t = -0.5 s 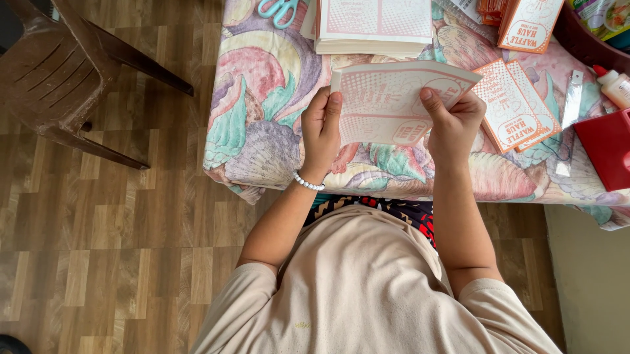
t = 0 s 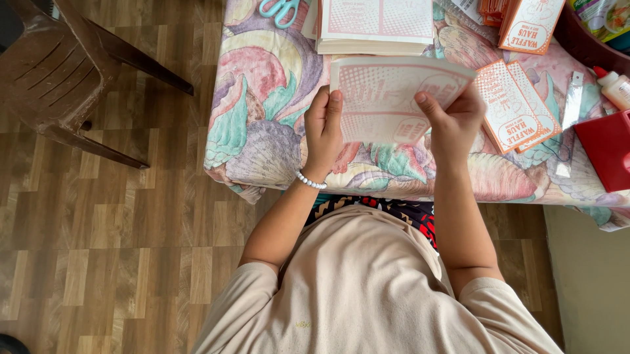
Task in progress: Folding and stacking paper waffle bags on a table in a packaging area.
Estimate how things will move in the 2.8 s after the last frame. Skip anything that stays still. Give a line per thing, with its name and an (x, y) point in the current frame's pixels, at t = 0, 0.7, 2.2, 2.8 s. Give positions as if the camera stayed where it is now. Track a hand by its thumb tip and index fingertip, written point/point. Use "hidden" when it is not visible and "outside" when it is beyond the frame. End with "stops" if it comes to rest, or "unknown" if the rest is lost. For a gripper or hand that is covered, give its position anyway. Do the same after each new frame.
thin bunch of unfolded printed waffle bag sheets: (392, 100) (379, 144) (375, 139) (374, 137)
left hand: (335, 93)/(347, 105) (331, 117)/(321, 96) (327, 113)/(329, 101) (325, 99)/(332, 79)
right hand: (417, 92)/(434, 85) (339, 93)/(341, 88) (340, 95)/(329, 97) (339, 90)/(332, 97)

